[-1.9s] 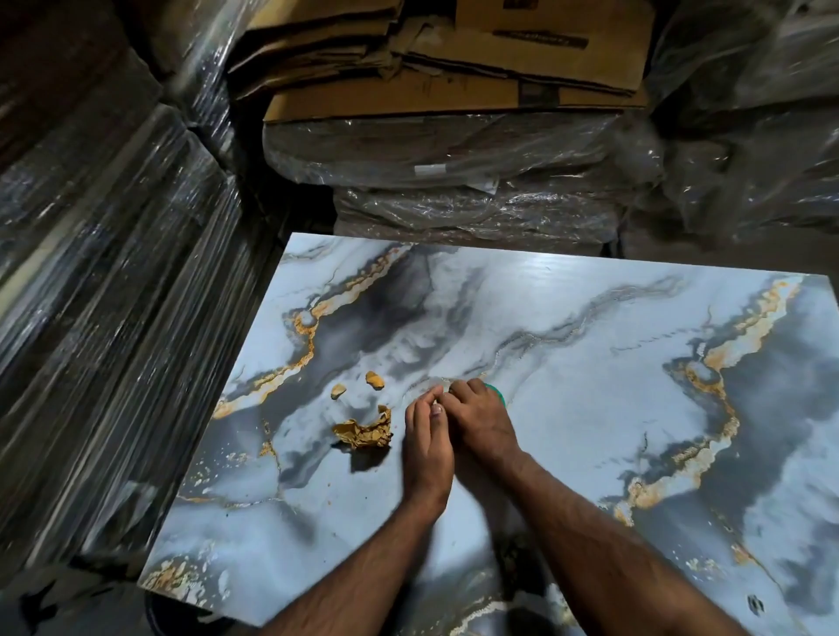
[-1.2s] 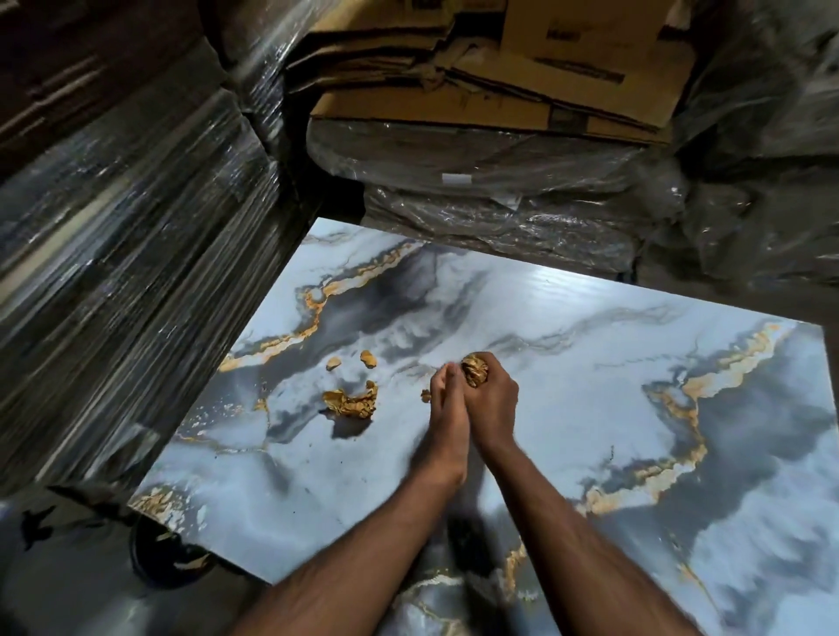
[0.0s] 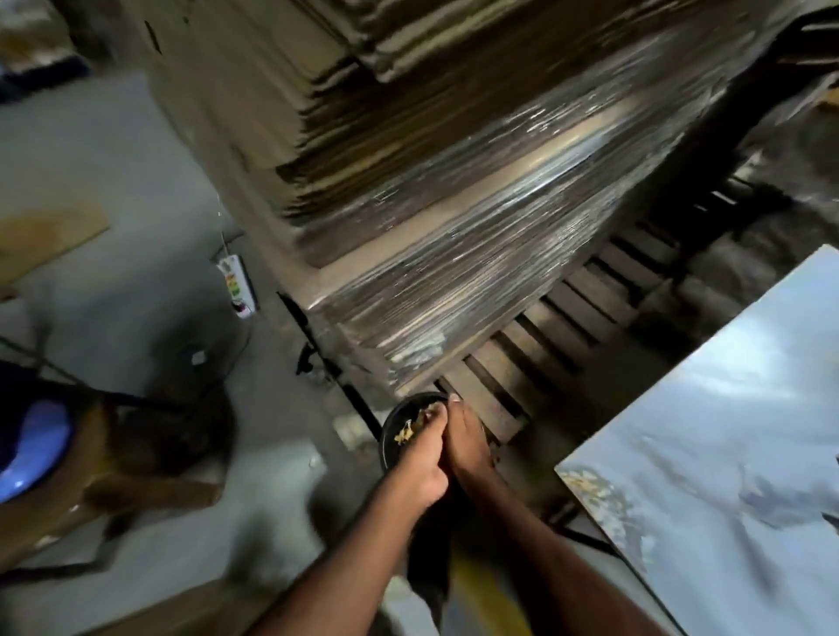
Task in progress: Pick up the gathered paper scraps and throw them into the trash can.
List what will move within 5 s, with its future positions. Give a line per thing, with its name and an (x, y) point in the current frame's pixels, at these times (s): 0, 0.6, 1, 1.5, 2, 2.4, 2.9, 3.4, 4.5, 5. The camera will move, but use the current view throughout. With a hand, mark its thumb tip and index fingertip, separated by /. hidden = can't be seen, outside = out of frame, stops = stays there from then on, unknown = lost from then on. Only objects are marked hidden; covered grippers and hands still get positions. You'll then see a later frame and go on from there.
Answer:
crumpled brown paper scraps (small wad): (589, 446) (427, 420) (427, 420) hidden hidden hidden hidden hidden hidden hidden
torn brown paper scraps (ragged bunch): outside outside outside outside outside outside outside hidden outside (779, 503)
left hand: (447, 404)/(464, 415) (422, 426)/(409, 421) (429, 425)/(403, 415) (553, 426)/(561, 415) outside outside outside outside/(834, 443) outside outside
right hand: (450, 404)/(441, 407) (466, 416)/(449, 419) (476, 412)/(447, 418) (618, 435)/(558, 441) outside outside outside (836, 496)/outside outside outside

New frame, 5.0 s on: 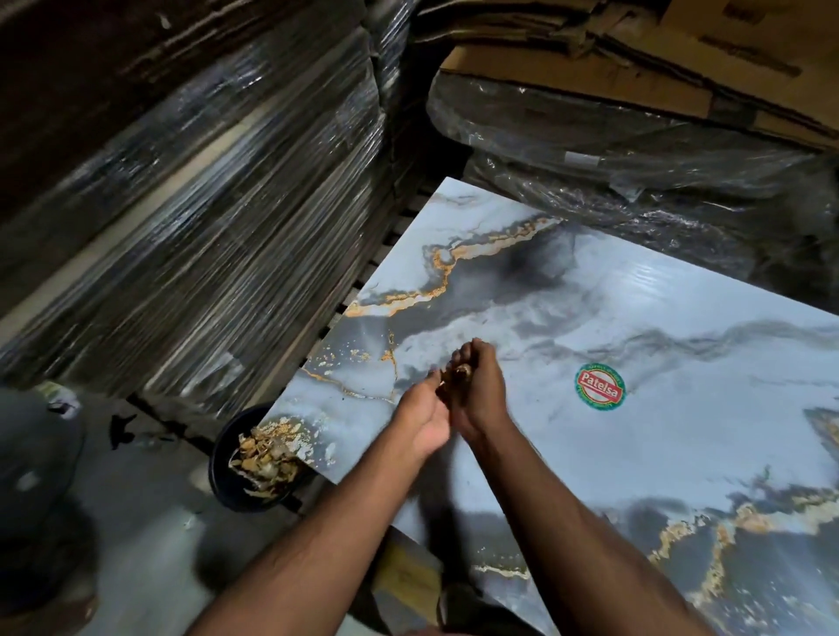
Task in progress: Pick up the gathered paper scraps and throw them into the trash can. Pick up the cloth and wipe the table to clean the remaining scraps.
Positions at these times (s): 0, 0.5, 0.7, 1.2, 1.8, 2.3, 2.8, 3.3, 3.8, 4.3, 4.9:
torn brown paper scraps (ragged bunch): (459, 375) (364, 422) (333, 437) (265, 470) (265, 470) hidden hidden hidden hidden hidden hidden
left hand: (439, 371)/(458, 369) (225, 408)/(247, 402) (175, 418)/(202, 413) (191, 445)/(195, 437) (111, 483)/(153, 469) outside outside outside outside outside outside
right hand: (464, 346)/(466, 362) (225, 410)/(218, 405) (177, 413)/(182, 427) (203, 409)/(181, 434) (180, 421)/(168, 447) outside outside outside outside outside outside

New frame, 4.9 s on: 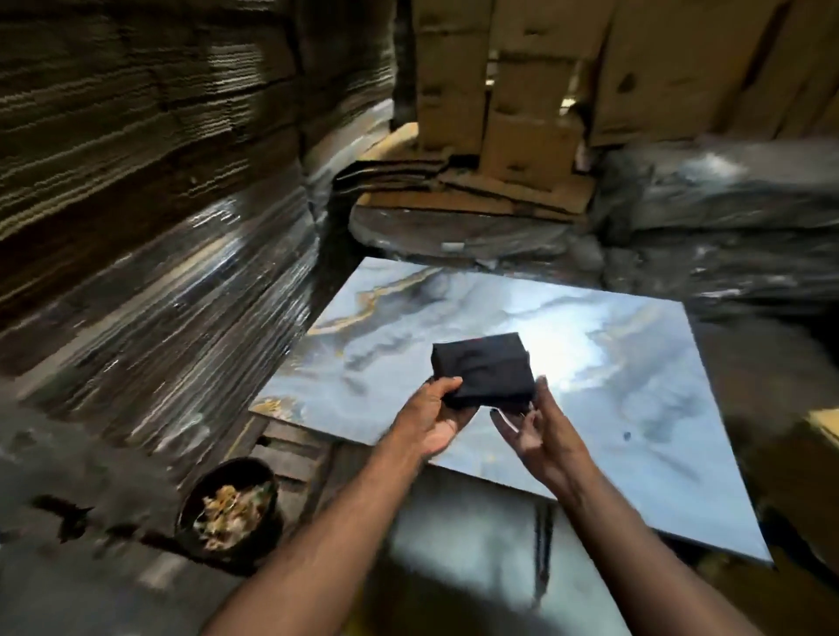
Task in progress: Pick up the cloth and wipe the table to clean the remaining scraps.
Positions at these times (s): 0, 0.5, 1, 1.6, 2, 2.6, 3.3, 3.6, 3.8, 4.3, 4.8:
folded black cloth: (482, 371) (652, 399) (785, 486) (717, 508) (704, 483) (667, 420) (704, 501) (724, 522) (719, 527) (738, 484) (707, 462)
left hand: (465, 386)/(469, 368) (639, 415)/(635, 394) (692, 474)/(677, 464) (624, 454)/(610, 429) (627, 438)/(619, 419) (611, 430)/(610, 419) (609, 447)/(602, 423) (616, 451)/(608, 424) (616, 451)/(609, 424) (625, 453)/(624, 433) (645, 443)/(634, 403)
right hand: (533, 375)/(511, 375) (745, 414)/(647, 395) (782, 480)/(780, 468) (721, 540)/(695, 500) (706, 507)/(691, 472) (683, 446)/(676, 414) (681, 522)/(671, 505) (693, 533)/(693, 507) (695, 540)/(688, 511) (749, 488)/(743, 499) (699, 483)/(680, 452)

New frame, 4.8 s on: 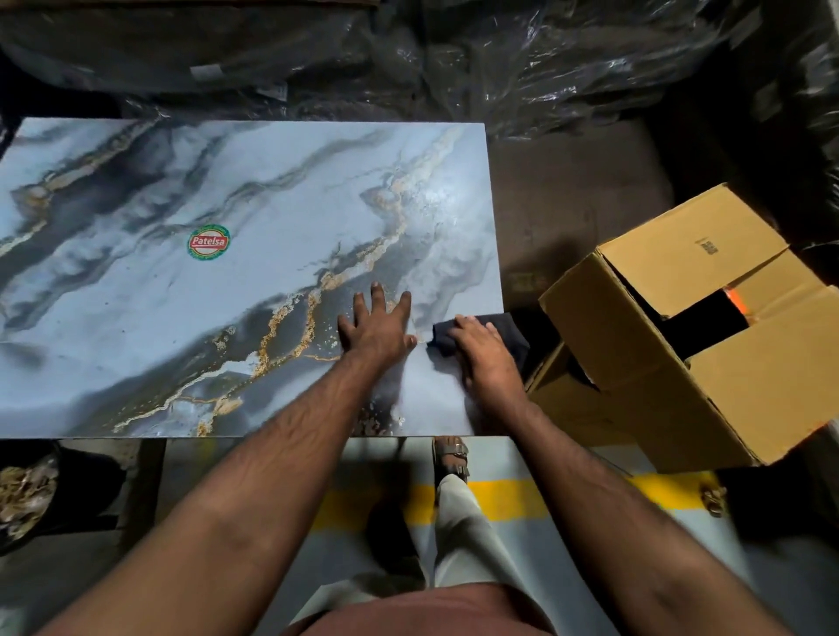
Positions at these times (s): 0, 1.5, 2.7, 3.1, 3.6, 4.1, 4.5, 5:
folded black cloth: (478, 340) (477, 270) (446, 142) (395, 144) (392, 152) (403, 149) (402, 193) (402, 263)
left hand: (414, 335)/(405, 287) (411, 312)/(402, 246) (385, 246)/(370, 195) (385, 246)/(368, 194) (385, 248)/(365, 195) (362, 277)/(340, 223) stops
right hand: (467, 365)/(451, 335) (451, 289)/(453, 254) (424, 151)/(427, 127) (375, 156)/(376, 130) (372, 167)/(368, 141) (377, 162)/(377, 138) (376, 206)/(375, 177) (373, 283)/(374, 256)

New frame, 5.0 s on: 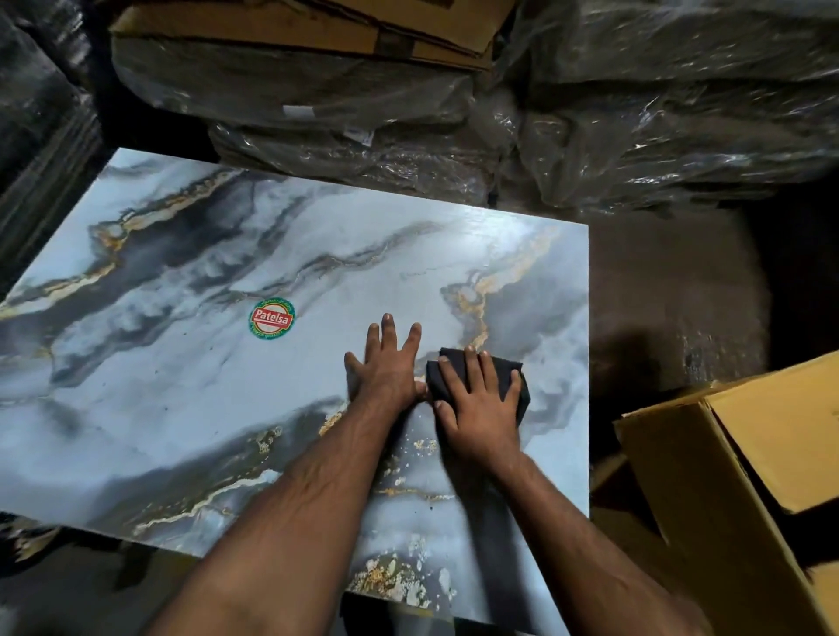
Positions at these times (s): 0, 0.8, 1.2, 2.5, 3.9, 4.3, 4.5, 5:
folded black cloth: (477, 383) (462, 470) (465, 414) (440, 527) (394, 425) (389, 452) (405, 361) (404, 362)
left hand: (429, 385)/(414, 320) (396, 456)/(389, 381) (373, 512)/(385, 426) (338, 574)/(364, 478) (305, 510)/(326, 434) (329, 419)/(331, 368) (332, 418)/(331, 366) (349, 360)/(349, 300)
right hand: (441, 403)/(445, 364) (420, 496)/(426, 448) (424, 426)/(434, 383) (395, 542)/(404, 487) (351, 437)/(362, 392) (348, 460)/(357, 414) (367, 366)/(377, 328) (369, 367)/(380, 328)

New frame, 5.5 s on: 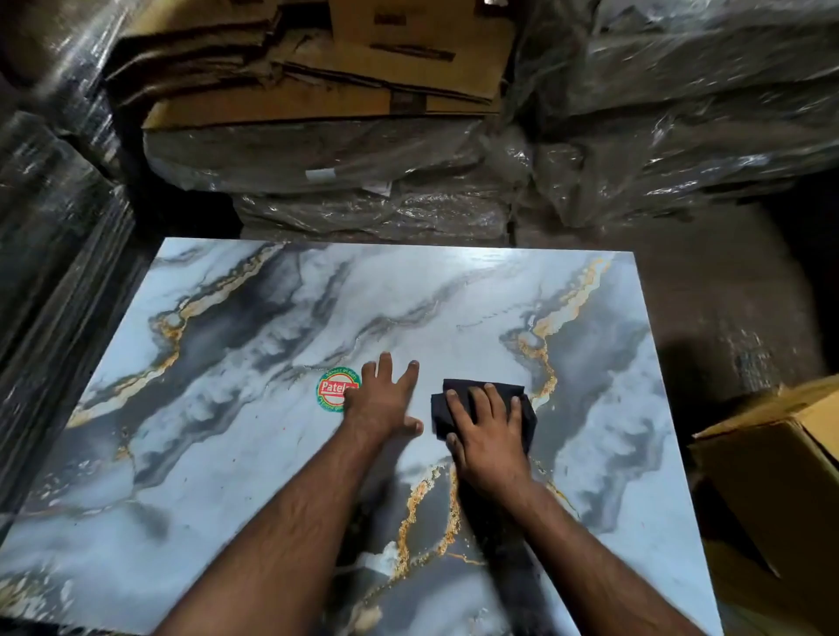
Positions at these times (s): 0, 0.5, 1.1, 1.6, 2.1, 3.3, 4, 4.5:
folded black cloth: (482, 412) (478, 321) (471, 277) (472, 262) (426, 270) (420, 315) (418, 363) (407, 463)
left hand: (418, 423)/(413, 359) (412, 398)/(403, 330) (413, 399)/(402, 331) (383, 375)/(376, 317) (386, 374)/(375, 317) (359, 413)/(347, 349) (356, 424)/(341, 369) (338, 469)/(331, 410)
right hand: (451, 441)/(457, 406) (449, 333)/(454, 300) (443, 286)/(451, 257) (445, 270)/(450, 241) (399, 283)/(403, 254) (390, 324)/(399, 293) (387, 377)/(395, 341) (371, 498)/(384, 457)

